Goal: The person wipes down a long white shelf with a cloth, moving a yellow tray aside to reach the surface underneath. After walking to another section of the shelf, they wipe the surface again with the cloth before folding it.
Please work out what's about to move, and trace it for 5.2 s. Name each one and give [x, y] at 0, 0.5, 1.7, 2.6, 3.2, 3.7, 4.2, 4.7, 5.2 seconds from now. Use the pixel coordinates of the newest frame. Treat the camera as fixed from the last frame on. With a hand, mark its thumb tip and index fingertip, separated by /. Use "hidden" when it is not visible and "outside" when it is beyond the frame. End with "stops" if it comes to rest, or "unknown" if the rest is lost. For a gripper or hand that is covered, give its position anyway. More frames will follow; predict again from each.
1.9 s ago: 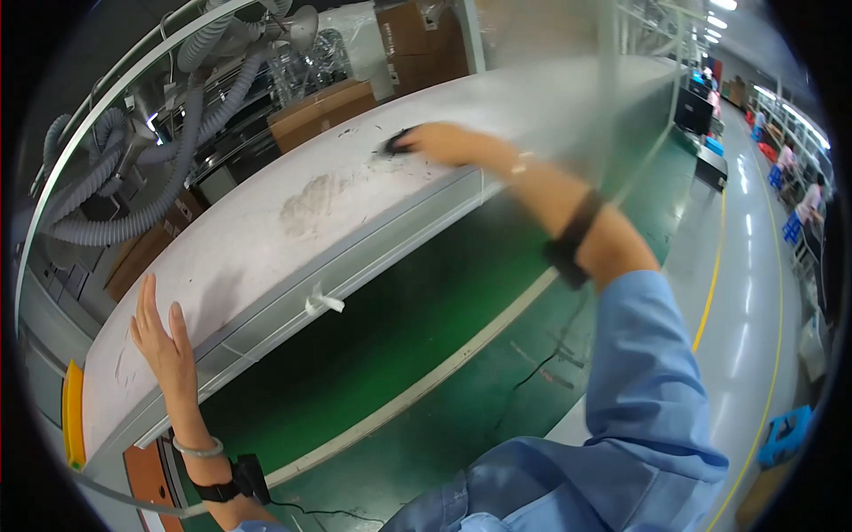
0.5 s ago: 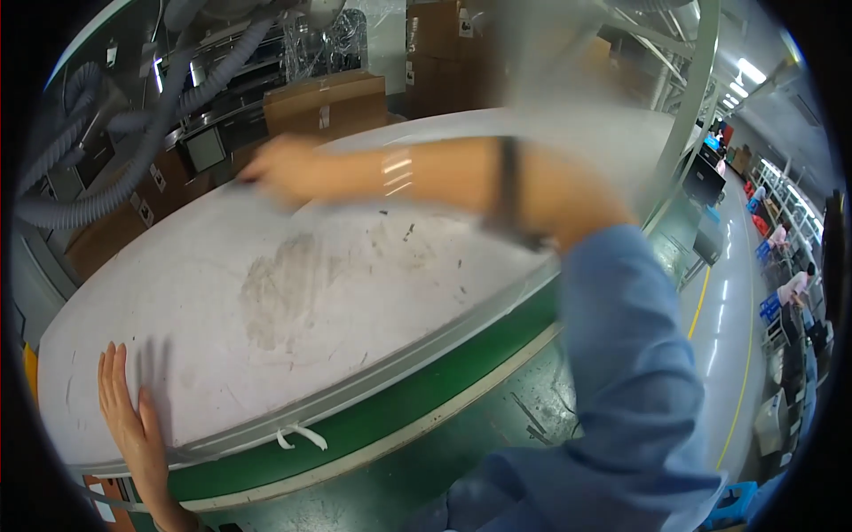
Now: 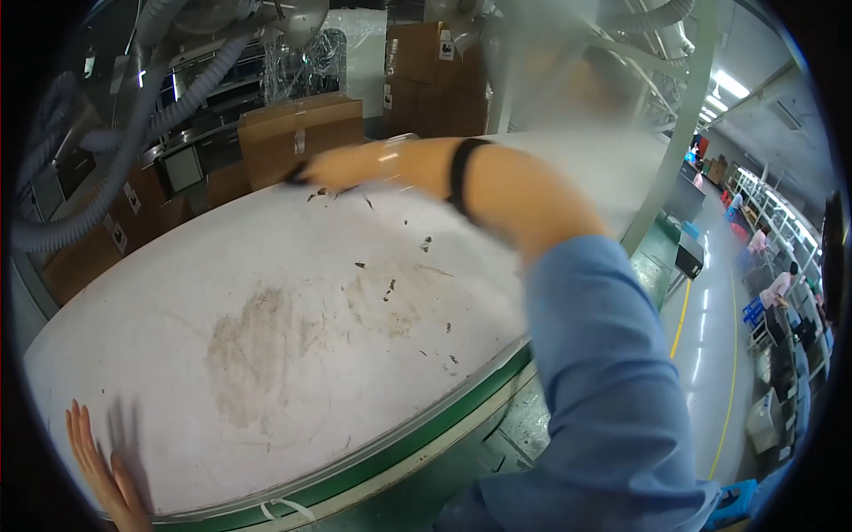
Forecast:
black cloth: [298, 174] [480, 170] [413, 197] [185, 419] [260, 363] [322, 377] [265, 350] [243, 324] [263, 276]
left hand: [106, 461]/[83, 418] [106, 456]/[84, 413] [106, 442]/[82, 402] [115, 443]/[80, 412] [117, 449]/[92, 424] [121, 455]/[99, 429] unknown
right hand: [311, 201]/[294, 194] [470, 174]/[469, 166] [443, 224]/[419, 207] [234, 412]/[208, 397] [293, 379]/[280, 355] [355, 384]/[329, 370] [304, 360]/[278, 350] [256, 336]/[246, 317] [271, 286]/[268, 268]

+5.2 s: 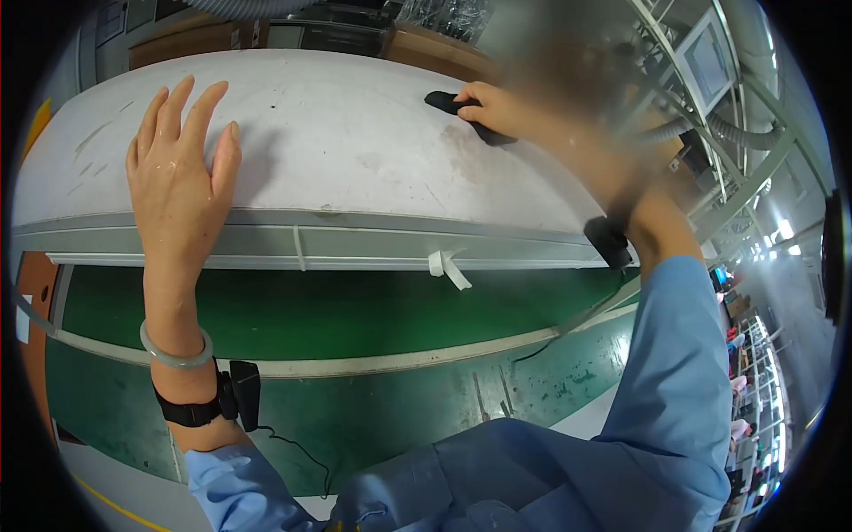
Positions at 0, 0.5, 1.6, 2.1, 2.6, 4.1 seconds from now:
black cloth: [455, 109] [468, 110] [511, 175] [475, 173] [434, 95] [493, 340]
left hand: [221, 128]/[219, 88] [222, 127]/[224, 87] [209, 141]/[207, 106] [233, 126]/[229, 86] [88, 174]/[89, 143] [158, 324]/[142, 291]
right hand: [461, 118]/[459, 108] [471, 117]/[466, 106] [530, 202]/[524, 198] [499, 196]/[490, 188] [451, 143]/[447, 119] [527, 340]/[503, 320]

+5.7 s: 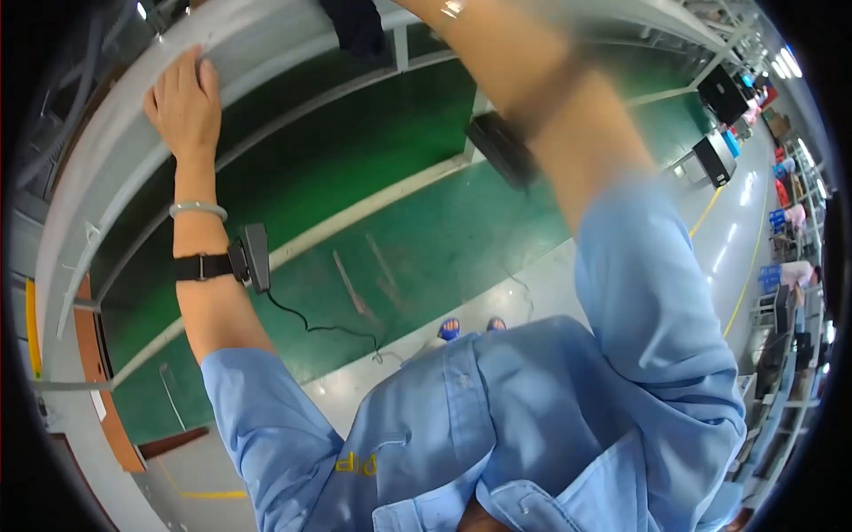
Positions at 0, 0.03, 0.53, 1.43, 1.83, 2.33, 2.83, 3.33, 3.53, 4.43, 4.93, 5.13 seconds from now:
black cloth: [355, 24] [323, 45] [449, 97] outside outside outside outside outside outside outside outside outside
left hand: [207, 70]/[198, 55] [197, 81]/[189, 67] [169, 109]/[161, 93] outside outside outside outside outside outside outside outside outside
right hand: outside outside [453, 42]/[449, 36] outside outside outside outside outside outside outside outside outside

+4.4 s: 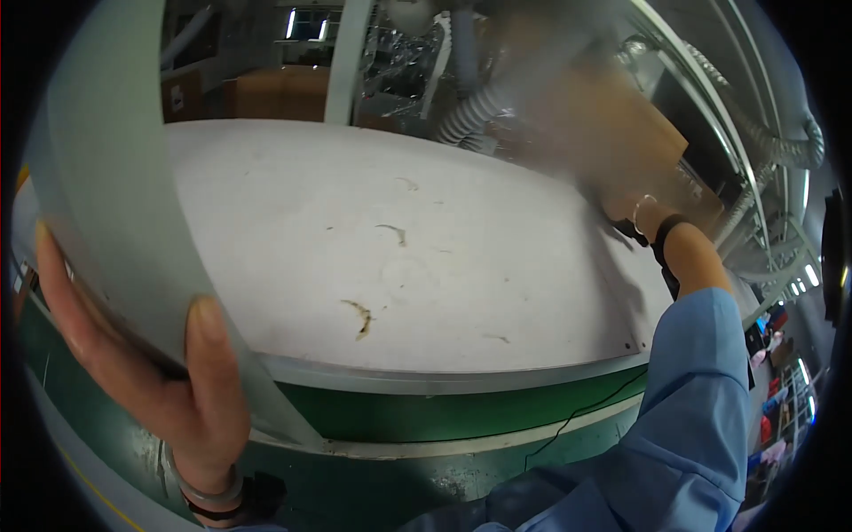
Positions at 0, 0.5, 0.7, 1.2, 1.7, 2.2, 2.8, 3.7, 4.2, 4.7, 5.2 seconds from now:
black cloth: [626, 229] [340, 196] [348, 201] [640, 239] [657, 251] [545, 220] [620, 246] [682, 271] [704, 280] [670, 282] [714, 288]
left hand: [179, 312]/[57, 235] [173, 304]/[72, 234] [163, 298]/[74, 238] [134, 291]/[59, 239] [546, 359]/[568, 310] [603, 361]/[585, 331] [591, 365]/[577, 330] [557, 354]/[553, 321] [538, 346]/[532, 310] [543, 341]/[533, 306] [708, 327]/[710, 311]
right hand: [602, 205]/[601, 207] [375, 222]/[358, 204] [393, 221]/[370, 205] [647, 254]/[642, 250] [663, 233]/[663, 224] [572, 226]/[549, 219] [698, 274]/[694, 272] [685, 292]/[675, 279] [702, 282]/[702, 268] [673, 294]/[665, 285] [717, 299]/[713, 293]

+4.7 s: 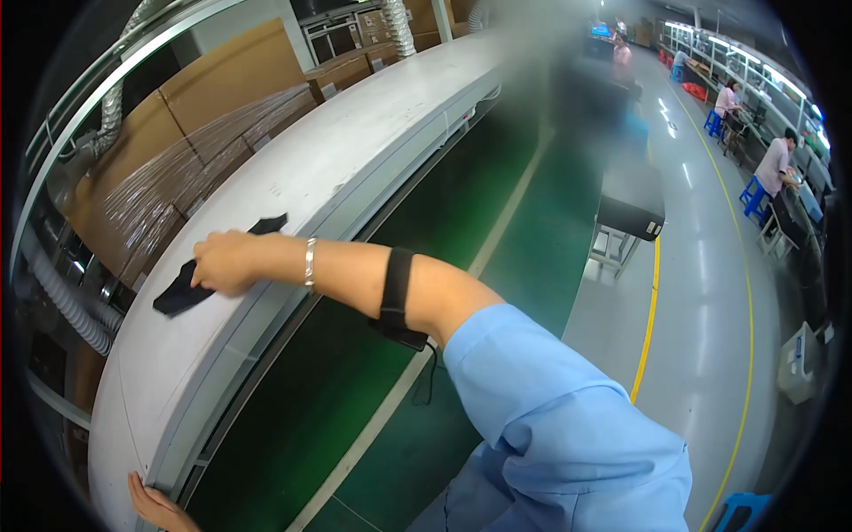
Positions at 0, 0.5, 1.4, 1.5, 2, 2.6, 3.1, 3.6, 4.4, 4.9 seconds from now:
black cloth: [189, 286] [393, 93] [280, 171] [289, 160] [226, 222] [166, 303] [234, 158] [306, 72] [183, 258] [251, 217]
left hand: [145, 486]/[130, 473] [274, 252]/[258, 226] [314, 212]/[302, 201] [312, 213]/[300, 204] [311, 215]/[300, 206] [330, 209]/[311, 208] [328, 215]/[309, 220] [328, 207]/[310, 205] [326, 208]/[309, 205] [312, 220]/[307, 215]
right hand: [209, 282]/[201, 283] [416, 95]/[406, 96] [318, 166]/[298, 171] [322, 151]/[305, 157] [389, 65]/[386, 67] [185, 288]/[174, 296] [338, 106]/[340, 106] [305, 65]/[295, 64] [208, 239]/[197, 260] [260, 203]/[262, 218]

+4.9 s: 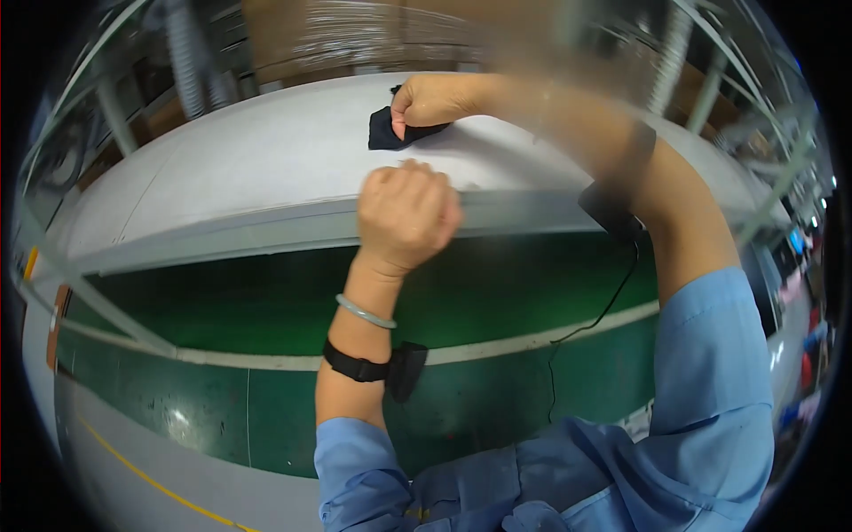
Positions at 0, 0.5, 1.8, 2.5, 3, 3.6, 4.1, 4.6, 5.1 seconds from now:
black cloth: [394, 126] [704, 295] [686, 432] [671, 398] [718, 288] [573, 152] [666, 167] [721, 185] [646, 156]
left hand: [441, 188]/[440, 180] [425, 165]/[425, 160] [651, 435]/[653, 421] [681, 397]/[676, 380] [659, 252]/[666, 229] [530, 194]/[531, 177] [528, 195]/[517, 172] [620, 192]/[614, 172] [658, 201]/[655, 189]
right hand: [413, 122]/[404, 136] [721, 309]/[711, 308] [700, 437]/[701, 420] [671, 397]/[676, 380] [733, 268]/[730, 251] [533, 184]/[519, 170] [666, 179]/[656, 171] [728, 188]/[725, 183] [651, 179]/[637, 171]

